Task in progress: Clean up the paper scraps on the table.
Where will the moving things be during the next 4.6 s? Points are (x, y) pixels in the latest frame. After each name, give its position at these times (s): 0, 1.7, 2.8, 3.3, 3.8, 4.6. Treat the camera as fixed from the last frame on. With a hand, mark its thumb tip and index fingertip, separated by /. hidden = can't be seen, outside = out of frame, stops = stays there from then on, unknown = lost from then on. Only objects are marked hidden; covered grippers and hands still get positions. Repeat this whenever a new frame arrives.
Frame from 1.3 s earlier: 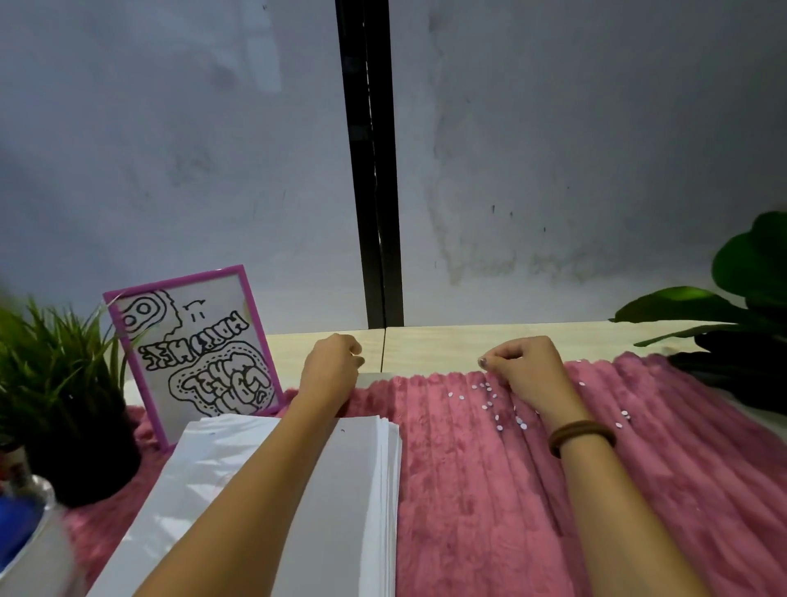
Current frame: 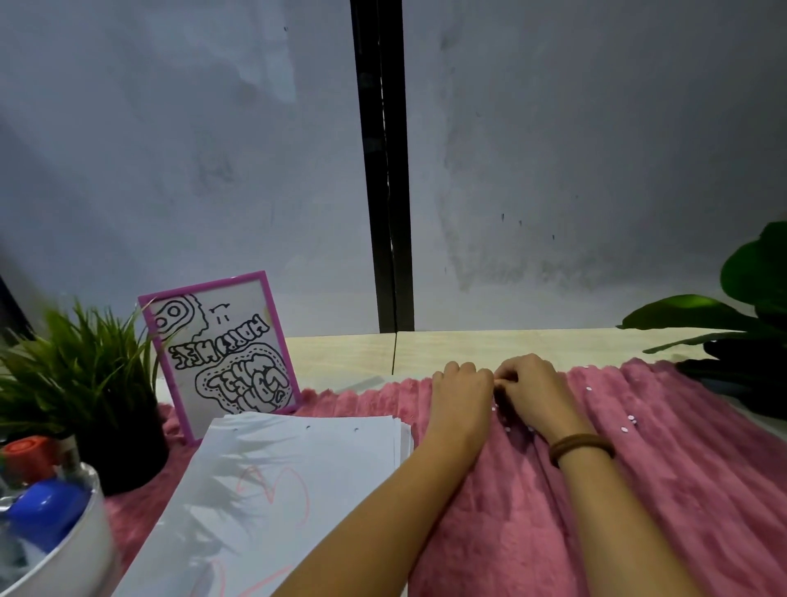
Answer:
white paper scraps: hidden hidden hidden hidden (568, 422) (536, 424)
left hand: (481, 376)/(482, 375) outside unknown
right hand: (503, 383)/(490, 393) outside unknown

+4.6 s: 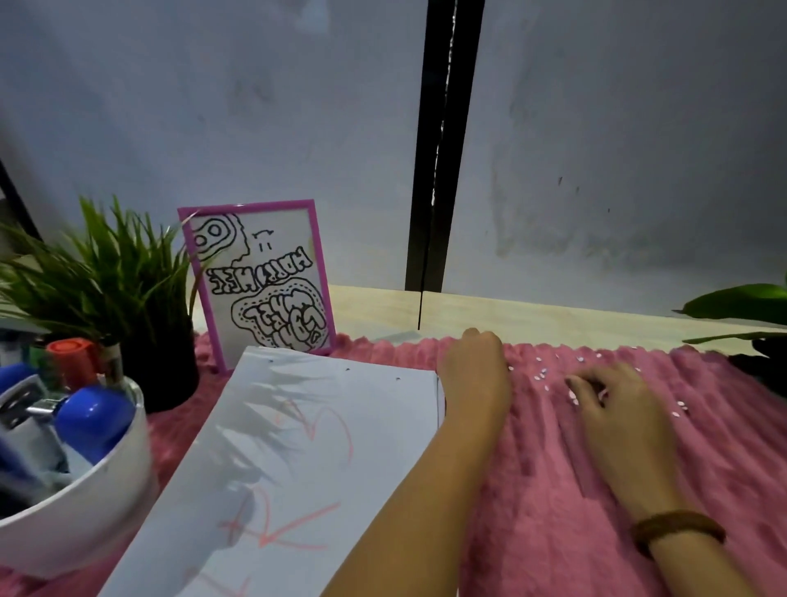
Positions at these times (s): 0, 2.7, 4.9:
white paper scraps: (573, 398) outside hidden
left hand: (489, 355)/(496, 364) outside (410, 319)/(424, 319)
right hand: (577, 377)/(573, 385) outside (773, 388)/(769, 369)

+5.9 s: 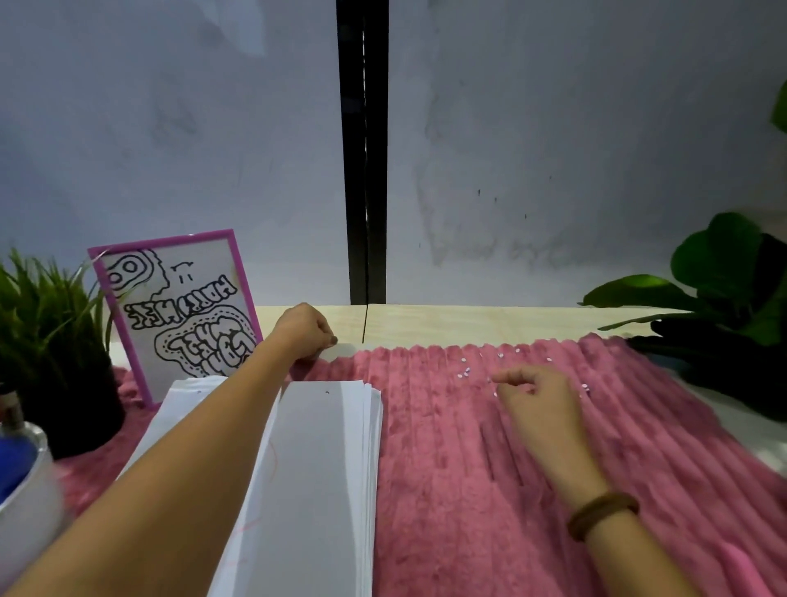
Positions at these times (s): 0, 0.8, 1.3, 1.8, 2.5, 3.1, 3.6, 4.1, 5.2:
white paper scraps: hidden hidden hidden (544, 368) hidden outside hidden hidden hidden
white paper scraps: (538, 394) (538, 394) (538, 394) (538, 394) (538, 394) (538, 394) (538, 394) (538, 394) (549, 381)
left hand: (332, 338)/(327, 341) (458, 349)/(460, 353) (457, 347)/(455, 354) (459, 337)/(455, 350) unknown
right hand: (504, 387)/(486, 381) (516, 369)/(516, 383) (479, 362)/(468, 374) (554, 368)/(563, 385) unknown

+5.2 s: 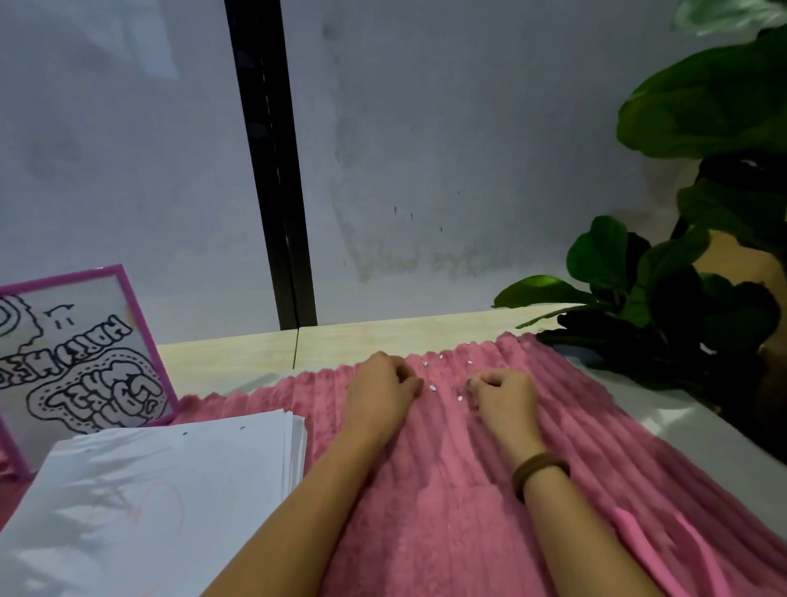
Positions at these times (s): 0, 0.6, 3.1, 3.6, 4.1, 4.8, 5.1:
left hand: (416, 376)/(417, 385) (414, 372)/(415, 387) outside unknown

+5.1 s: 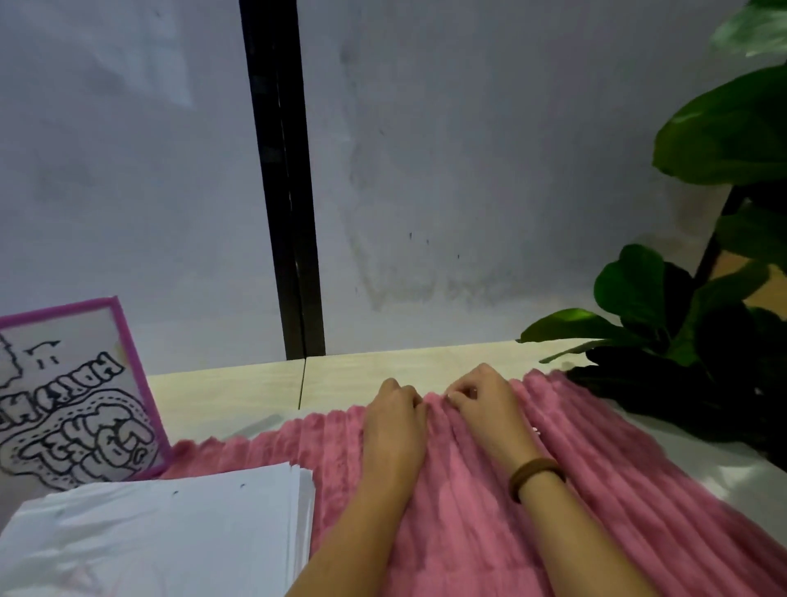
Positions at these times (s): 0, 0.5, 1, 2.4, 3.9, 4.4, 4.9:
white paper scraps: hidden (460, 397) (533, 383) hidden hidden hidden hidden
left hand: (416, 393)/(419, 406) (351, 354)/(359, 360) (499, 401)/(500, 408) unknown
right hand: (455, 392)/(451, 403) (469, 394)/(463, 407) (535, 384)/(536, 392) unknown

